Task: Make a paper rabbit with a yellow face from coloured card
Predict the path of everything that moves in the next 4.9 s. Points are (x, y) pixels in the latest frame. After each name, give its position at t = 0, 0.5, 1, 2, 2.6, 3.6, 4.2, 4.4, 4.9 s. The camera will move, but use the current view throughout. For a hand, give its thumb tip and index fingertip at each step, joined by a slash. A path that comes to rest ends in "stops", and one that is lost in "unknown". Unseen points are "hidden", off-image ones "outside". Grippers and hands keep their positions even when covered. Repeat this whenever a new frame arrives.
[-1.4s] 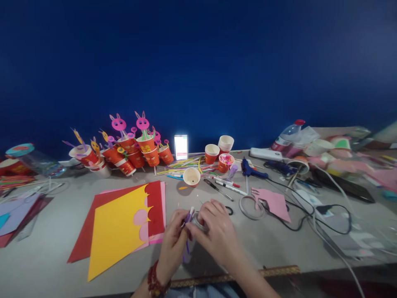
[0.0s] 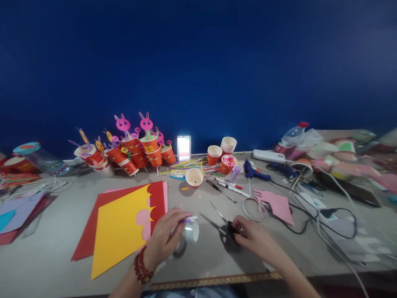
purple and white straw bundle: (185, 220) (183, 220) (186, 224) (177, 217) (185, 222) stops
clear tape roll: (192, 231) (191, 230) (195, 236) (194, 235) (195, 233) (199, 224) stops
black-handled scissors: (227, 224) (224, 234) (224, 236) (214, 229) (201, 229) (201, 243) (196, 250) (195, 251) (194, 252)
left hand: (185, 224)/(193, 216) (187, 222)/(195, 216) (188, 229)/(198, 226) (183, 208)/(186, 205) (192, 224)/(196, 222) (194, 224)/(193, 219) (194, 231)/(191, 224) (194, 225)/(191, 224) (194, 230)/(191, 226)
right hand: (238, 235)/(234, 232) (239, 245)/(237, 240) (236, 245)/(237, 242) (209, 233)/(214, 233) (199, 238)/(204, 227) (206, 242)/(202, 233) (207, 244)/(198, 241) (207, 243)/(198, 241) (207, 245)/(197, 247)

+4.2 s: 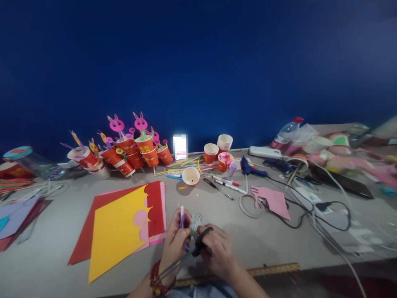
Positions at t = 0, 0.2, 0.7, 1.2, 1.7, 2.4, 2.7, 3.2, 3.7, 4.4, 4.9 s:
purple and white straw bundle: (182, 223) (180, 224) (181, 224) (179, 226) (178, 229) (181, 233) (183, 234) (182, 234) (181, 234) (181, 238) (186, 238)
clear tape roll: (196, 223) (196, 223) (195, 224) (195, 221) (194, 219) (196, 218) (196, 216) (198, 219) (229, 207) stops
black-handled scissors: (193, 249) (192, 250) (190, 252) (194, 249) (206, 235) (207, 237) (206, 237) (205, 240) (224, 212) (215, 222) (214, 216)
left hand: (191, 230)/(188, 224) (190, 225)/(188, 223) (191, 230)/(187, 226) (192, 224)/(189, 223) (192, 218)/(188, 218) (196, 223)/(190, 217) (195, 221)/(191, 217) unknown
right hand: (204, 242)/(195, 240) (204, 242)/(194, 241) (204, 244)/(193, 246) (203, 243)/(193, 241) (199, 236)/(199, 227) (200, 233)/(204, 229) (200, 231)/(203, 229) (202, 234)/(202, 231) (232, 218)/(228, 208) (224, 227)/(223, 222) (221, 224)/(223, 220)

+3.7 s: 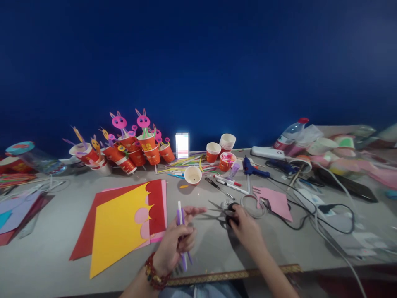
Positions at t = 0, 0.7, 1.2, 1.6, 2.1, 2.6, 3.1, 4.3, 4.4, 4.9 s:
purple and white straw bundle: (182, 233) (183, 237) (188, 237) (192, 239) (190, 240) (191, 230) (190, 227) (185, 228) (182, 224) (185, 226)
black-handled scissors: (226, 212) (216, 222) (215, 216) stops
left hand: (195, 229)/(197, 214) (187, 220)/(191, 223) (188, 215)/(201, 214) (193, 225)/(198, 213) (187, 217)/(189, 218) (191, 211)/(192, 215) (190, 209)/(193, 214) (187, 212)/(189, 211) (181, 208)/(182, 205) (185, 211)/(186, 209)
right hand: (233, 218)/(229, 208) (225, 227)/(224, 221) (222, 223)/(224, 219) (191, 233)/(195, 241) (187, 233)/(197, 245) (189, 223)/(189, 238) (187, 223)/(186, 240) (185, 228)/(186, 239) stops

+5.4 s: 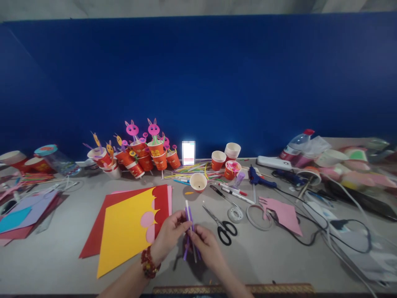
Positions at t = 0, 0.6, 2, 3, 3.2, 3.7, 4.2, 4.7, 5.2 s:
purple and white straw bundle: (190, 228) (169, 195) (172, 190) stops
clear tape roll: (235, 214) (235, 214) (235, 214) (235, 214) (235, 214) (235, 214) (234, 214) (219, 212) (198, 216)
yellow card sheet: (125, 228) (125, 228) (127, 217) (164, 241) (176, 237) (185, 233) (188, 240) stops
left hand: (192, 222)/(190, 222) (171, 188)/(167, 184) (142, 247)/(146, 222) (159, 291)/(173, 289) (188, 275)/(195, 275) (196, 291)/(202, 255) (186, 270)/(197, 249) (181, 262)/(193, 247) (198, 226)/(197, 207)
right hand: (189, 230)/(191, 242) (189, 232)/(190, 240) (189, 242)/(187, 245) (201, 230)/(200, 226) (213, 230)/(211, 228) (220, 237)/(212, 232) (232, 219)/(233, 209) (220, 218)/(220, 202) (203, 225)/(196, 206)

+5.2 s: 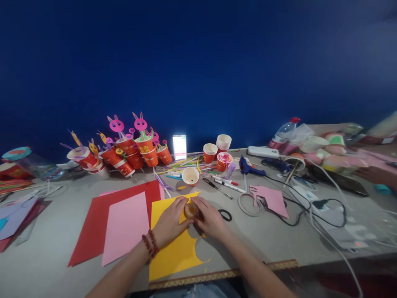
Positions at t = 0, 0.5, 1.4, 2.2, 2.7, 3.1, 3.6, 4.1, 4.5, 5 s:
black pen: (218, 189) (218, 189) (218, 189) (211, 185) (213, 186) (212, 187) (204, 206) (207, 216) (218, 208) (208, 199)
left hand: (192, 220)/(190, 201) (192, 216)/(194, 204) (191, 215)/(195, 204) (190, 215)/(193, 203) (193, 215)/(194, 206) (193, 215)/(194, 206) (191, 215)/(192, 204) (183, 211)/(182, 224) (179, 195)/(182, 187) (192, 216)/(191, 206)
right hand: (197, 218)/(190, 200) (196, 219)/(190, 199) (211, 200)/(208, 193) (216, 185)/(214, 183) (215, 186)/(216, 189) (215, 188)/(216, 189) (203, 206)/(205, 212) (209, 216)/(211, 217) (216, 210)/(210, 200) (204, 194)/(201, 199)

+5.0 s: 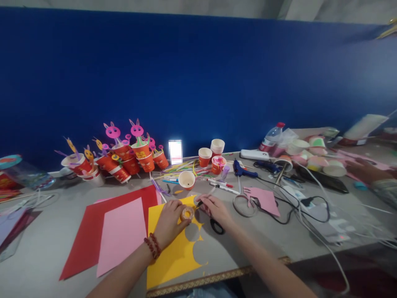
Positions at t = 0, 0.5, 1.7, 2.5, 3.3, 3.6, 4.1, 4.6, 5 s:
black pen: (204, 201) (196, 196) (205, 221) (209, 217) (202, 227) (207, 231) (192, 237) (199, 233) (202, 222)
right hand: (201, 196)/(198, 202) (192, 197)/(191, 199) (200, 221)/(196, 224) (203, 217)/(200, 219) (198, 223)/(190, 216) (199, 226)/(189, 219) (188, 232)/(183, 234) (196, 231)/(192, 234) (199, 218)/(190, 210)

